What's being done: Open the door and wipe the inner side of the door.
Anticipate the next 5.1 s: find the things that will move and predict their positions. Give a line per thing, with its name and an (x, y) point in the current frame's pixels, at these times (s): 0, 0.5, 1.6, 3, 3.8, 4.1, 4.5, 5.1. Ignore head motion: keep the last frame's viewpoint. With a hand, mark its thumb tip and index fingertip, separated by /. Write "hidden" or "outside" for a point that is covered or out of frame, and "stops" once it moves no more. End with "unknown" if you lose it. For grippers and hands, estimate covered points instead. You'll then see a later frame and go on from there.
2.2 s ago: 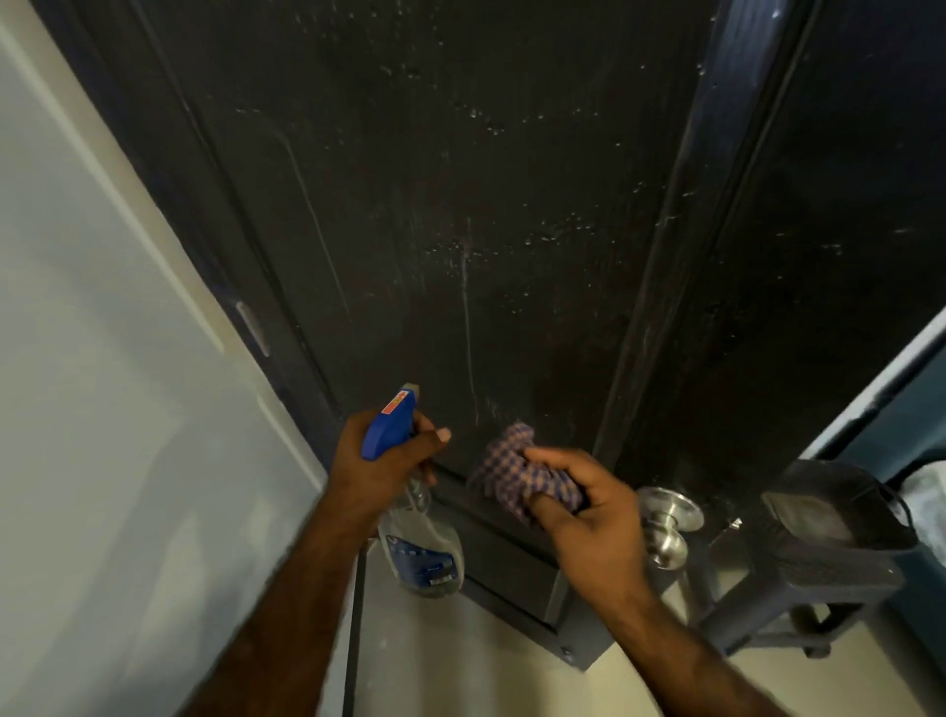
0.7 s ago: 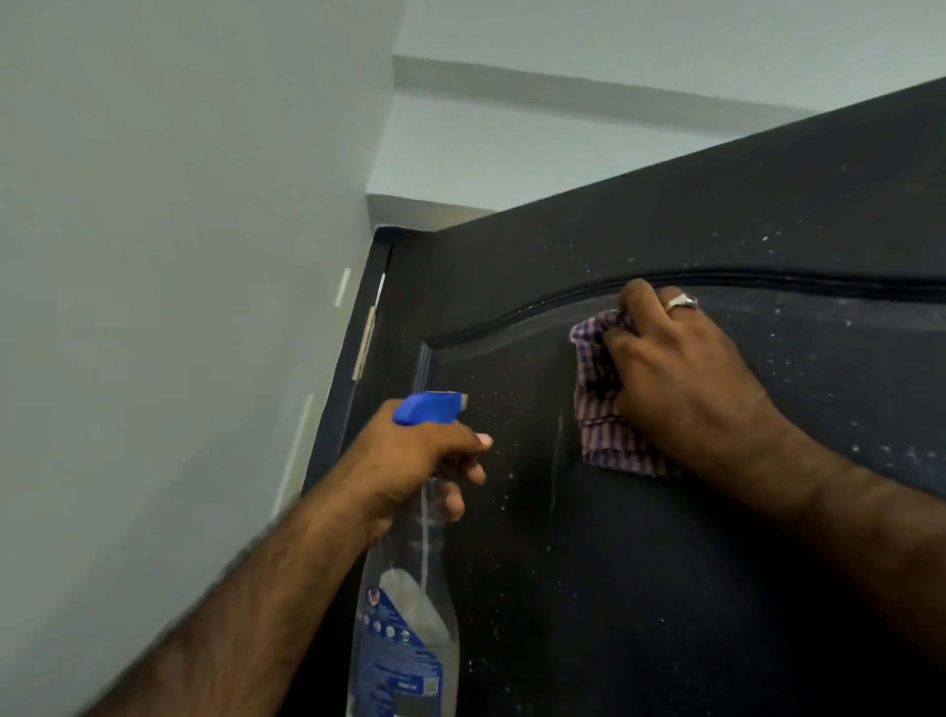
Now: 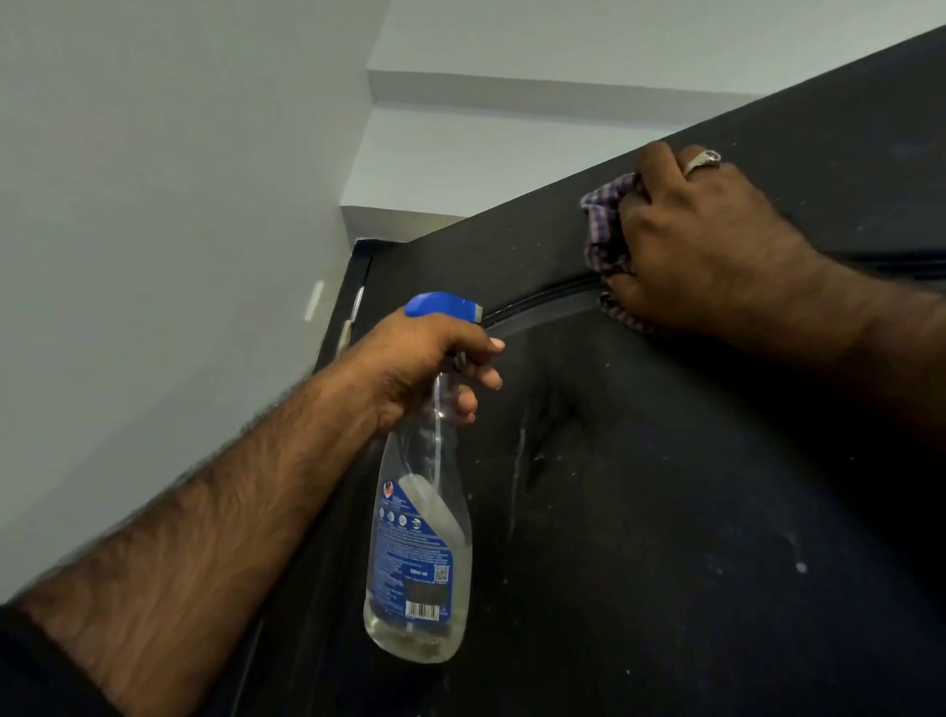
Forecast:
clear spray bottle with blue trigger head: (424, 488) (615, 388) (864, 365) (751, 425) (765, 440) (760, 420) (823, 398) (800, 390)
purple checkered cloth: (609, 244) (852, 164) outside (924, 246) (911, 262) outside (929, 274) outside
left hand: (498, 351)/(490, 354) (709, 187)/(692, 202) outside (858, 235)/(839, 258) (889, 251)/(866, 274) (895, 230)/(868, 254) (940, 197)/(904, 222) (925, 199)/(895, 225)
right hand: (608, 261)/(645, 199) (890, 195)/(905, 116) outside (941, 265)/(937, 204) (910, 281)/(925, 220) outside outside outside

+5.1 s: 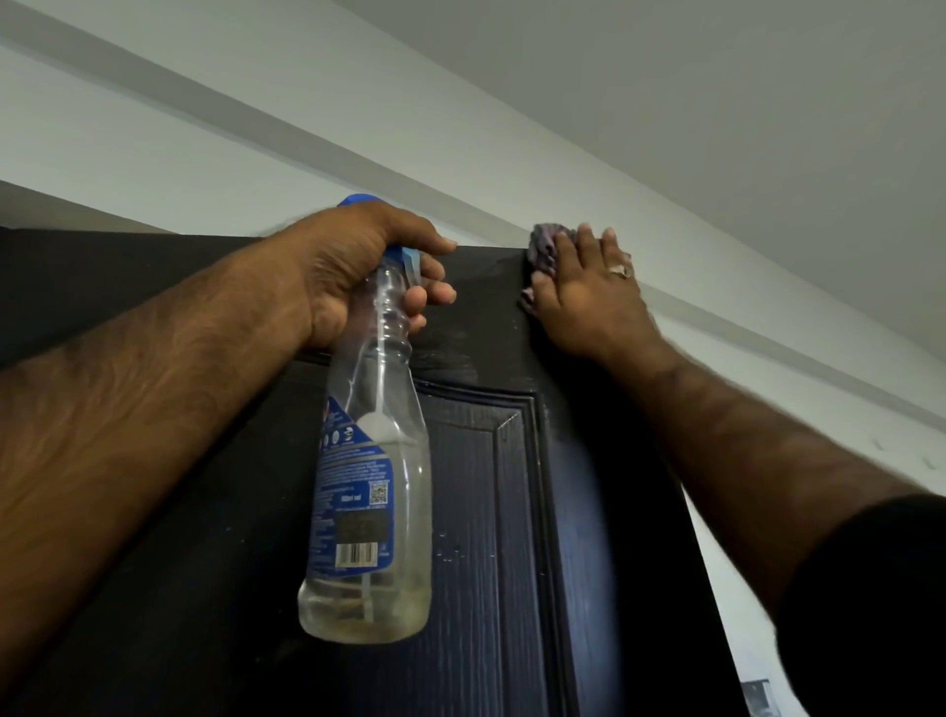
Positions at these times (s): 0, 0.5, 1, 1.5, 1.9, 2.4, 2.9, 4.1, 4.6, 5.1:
clear spray bottle with blue trigger head: (371, 432) (364, 437) (278, 441) (183, 467) (137, 480) (61, 481) outside outside outside outside
purple checkered cloth: (548, 260) (533, 254) (425, 274) (374, 272) (377, 258) (352, 278) (288, 270) (204, 260) (94, 341) outside
left hand: (457, 258)/(444, 279) (410, 250)/(410, 272) (343, 259)/(344, 274) (310, 306)/(285, 308) (239, 296)/(240, 297) (192, 302)/(181, 291) (137, 311)/(134, 305) outside outside outside
right hand: (535, 282)/(564, 242) (516, 270)/(553, 235) (410, 309)/(429, 255) (361, 297)/(389, 247) (361, 274)/(399, 229) (335, 287)/(366, 243) (273, 279)/(302, 230) (177, 265)/(213, 217) (66, 339)/(64, 289) outside

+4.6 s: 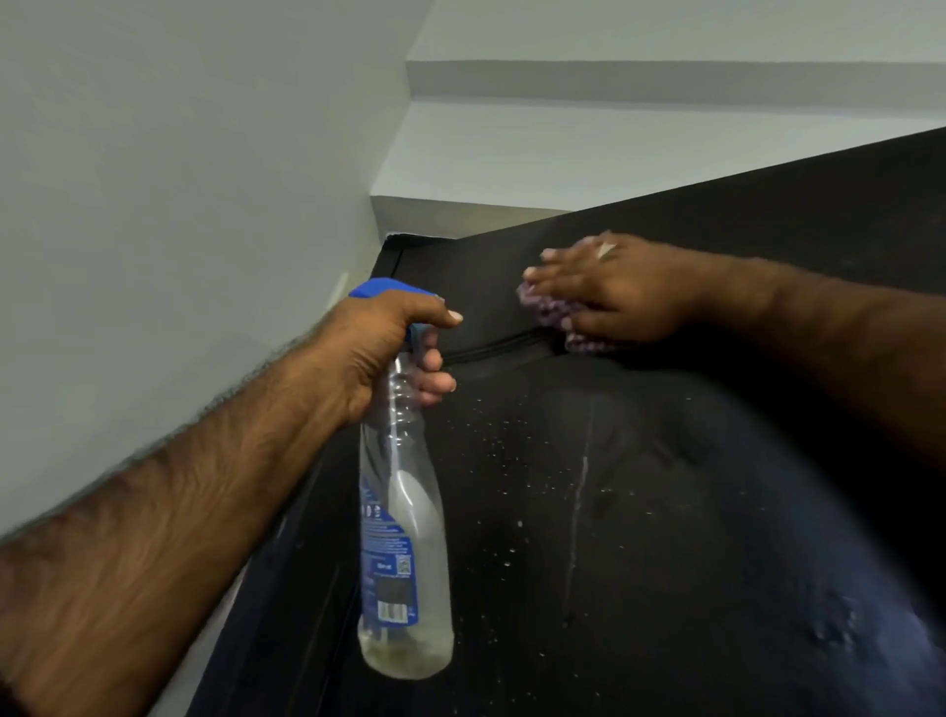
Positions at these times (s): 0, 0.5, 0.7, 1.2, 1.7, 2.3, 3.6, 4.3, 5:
clear spray bottle with blue trigger head: (399, 480) (379, 471) (363, 469) (344, 468) (327, 480) (305, 501) (242, 650) outside outside
purple checkered cloth: (559, 310) (483, 353) (508, 270) (463, 323) (426, 337) (391, 280) (382, 437) (326, 526) (352, 431)
left hand: (457, 327)/(439, 339) (433, 336)/(422, 343) (416, 329)/(413, 335) (387, 338)/(380, 348) (370, 352)/(359, 364) (351, 372)/(350, 376) (341, 454)/(326, 479) (251, 552)/(252, 550) (239, 582)/(238, 595)
right hand: (553, 310)/(527, 271) (483, 366)/(445, 343) (503, 271)/(496, 230) (458, 310)/(435, 288) (419, 332)/(399, 332) (391, 309)/(384, 274) (370, 482)/(341, 435) (334, 553)/(302, 501) (354, 473)/(354, 406)

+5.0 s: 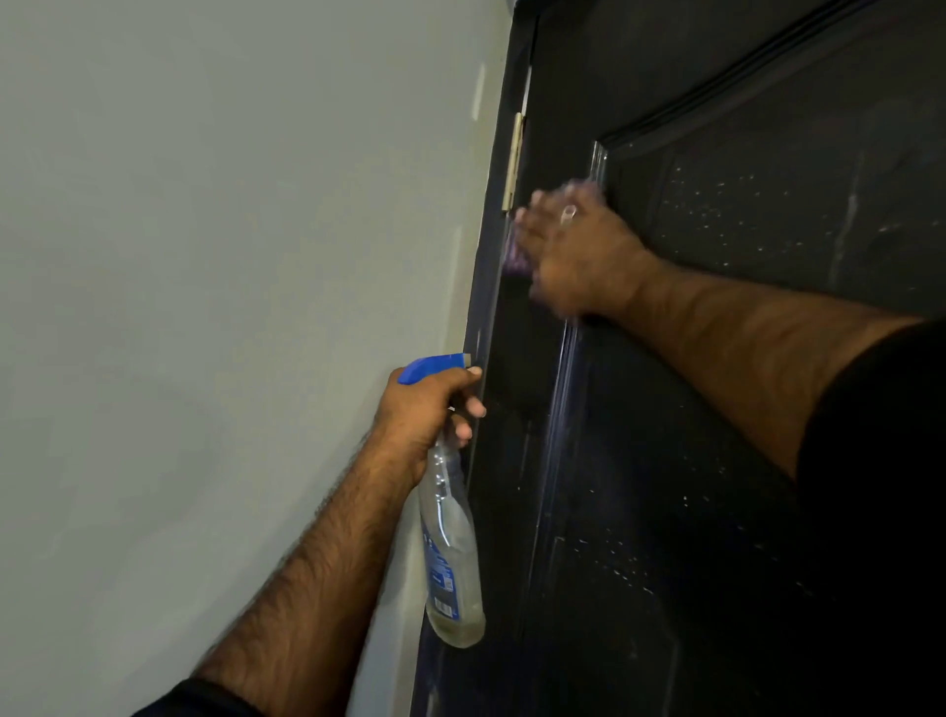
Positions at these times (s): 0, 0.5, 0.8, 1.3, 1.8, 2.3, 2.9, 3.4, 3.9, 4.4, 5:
clear spray bottle with blue trigger head: (446, 506) (444, 611) (469, 627) (496, 622) (497, 604) (537, 554) (605, 568) (624, 593) (684, 572) (726, 540) (828, 503)
purple checkered cloth: (529, 239) (518, 380) (535, 333) (610, 262) (598, 227) (594, 218) (681, 202) (757, 121) (809, 142) (875, 136) outside
left hand: (469, 374)/(470, 385) (468, 471)/(474, 485) (493, 476)/(498, 478) (514, 449)/(518, 450) (522, 436)/(529, 437) (562, 390)/(565, 392) (651, 390)/(637, 411) (689, 395)/(666, 422) (767, 379)/(732, 398) (858, 358)/(822, 384) outside
right hand: (539, 281)/(526, 214) (532, 424)/(491, 365) (537, 412)/(504, 352) (610, 324)/(585, 262) (607, 300)/(599, 251) (605, 264)/(596, 214) (690, 260)/(657, 197) (761, 229)/(721, 159) (834, 194)/(785, 128) (917, 198)/(854, 132) outside

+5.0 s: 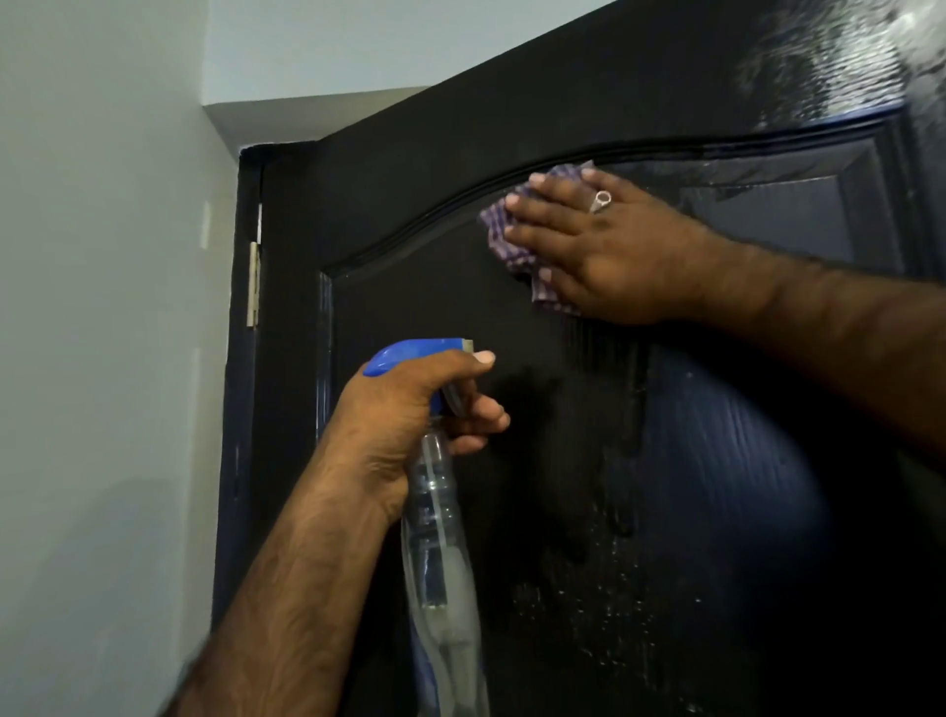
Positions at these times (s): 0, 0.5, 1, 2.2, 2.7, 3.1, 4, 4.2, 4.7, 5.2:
clear spray bottle with blue trigger head: (438, 544) (458, 510) (384, 444) (605, 417) (707, 436) (761, 501) (594, 586) (580, 590) (560, 633) (563, 631)
purple checkered cloth: (525, 237) (581, 250) (418, 235) (779, 199) (891, 181) (898, 205) (766, 446) (711, 241) (714, 296) (713, 387)
left hand: (490, 358)/(480, 373) (500, 333)/(489, 351) (400, 277)/(404, 276) (646, 232)/(644, 239) (782, 223)/(773, 235) (821, 304)/(797, 322) (636, 426)/(629, 434) (615, 430)/(606, 431) (587, 450)/(577, 446) (593, 444)/(585, 444)
right hand: (544, 279)/(520, 230) (598, 277)/(575, 222) (423, 269)/(428, 227) (768, 201)/(786, 144) (910, 199)/(933, 117) (932, 224)/outside (796, 449)/(761, 366) (706, 291)/(711, 220) (725, 331)/(734, 255) (729, 405)/(726, 326)

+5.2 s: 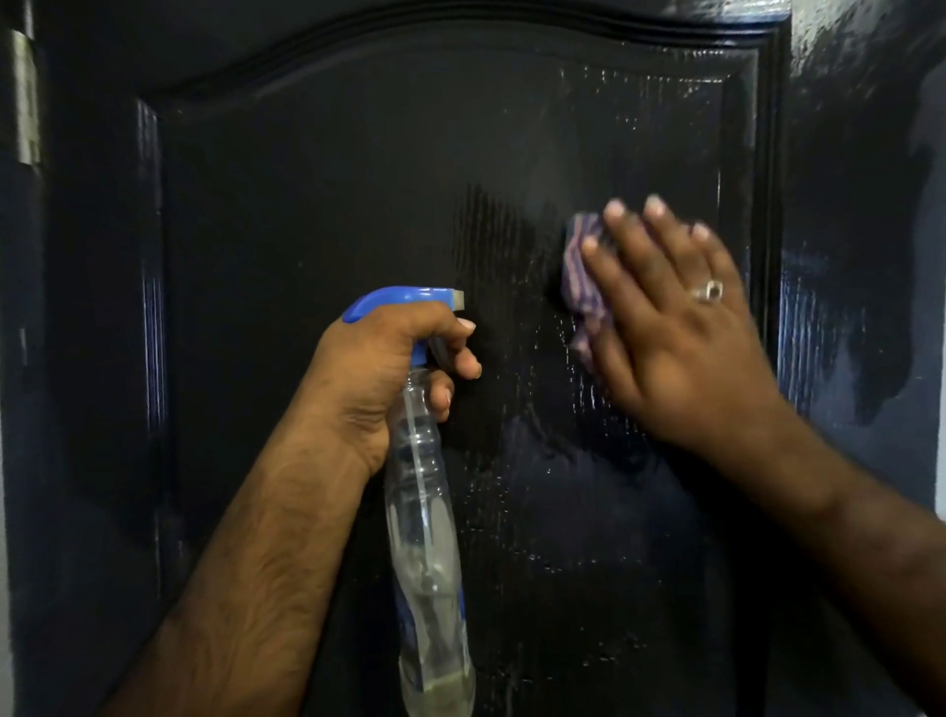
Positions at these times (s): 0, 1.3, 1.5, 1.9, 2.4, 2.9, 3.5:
clear spray bottle with blue trigger head: (421, 506) (439, 472) (441, 475) (447, 479) (448, 485) (449, 516) (443, 496)
purple checkered cloth: (588, 281) (575, 265) (574, 325) (539, 321) (567, 244) (535, 312) (553, 202)
left hand: (468, 327)/(460, 327) (480, 345)/(478, 358) (481, 354)/(479, 374) (479, 358)/(484, 375) (481, 364)/(485, 381) (480, 367)/(483, 381) (482, 371)/(488, 392)
right hand: (600, 299)/(609, 219) (575, 317)/(594, 242) (585, 363)/(591, 290) (552, 354)/(556, 282) (570, 292)/(585, 221) (547, 354)/(546, 288) (557, 242)/(573, 168)

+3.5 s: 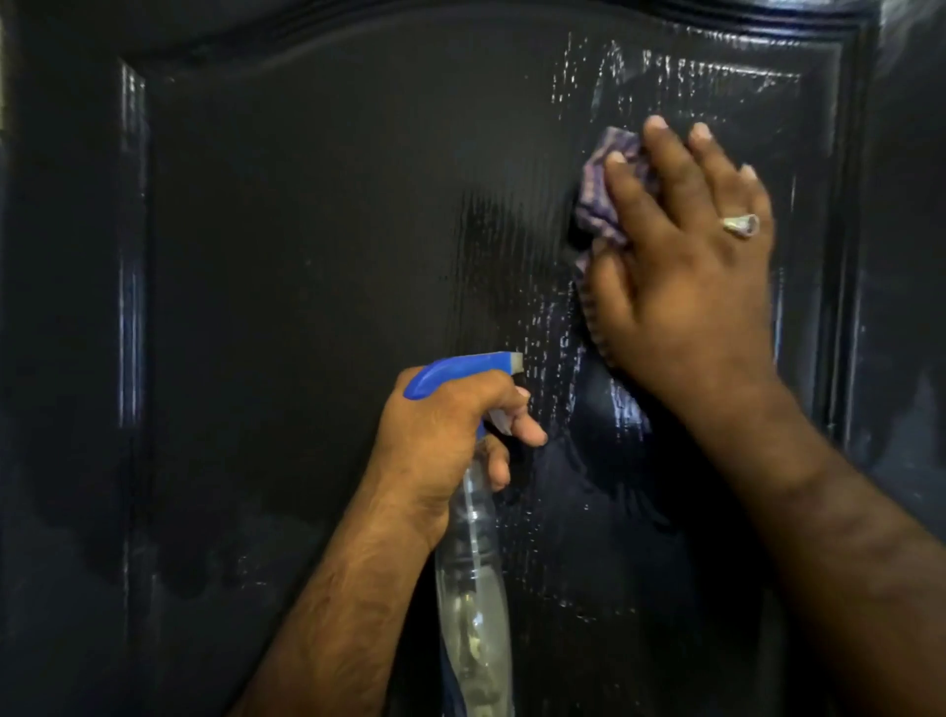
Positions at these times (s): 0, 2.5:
clear spray bottle with blue trigger head: (471, 544) (693, 655)
purple checkered cloth: (606, 200) (901, 394)
left hand: (519, 394)/(526, 420) (717, 547)/(749, 561)
right hand: (609, 246)/(631, 161) (885, 462)/outside

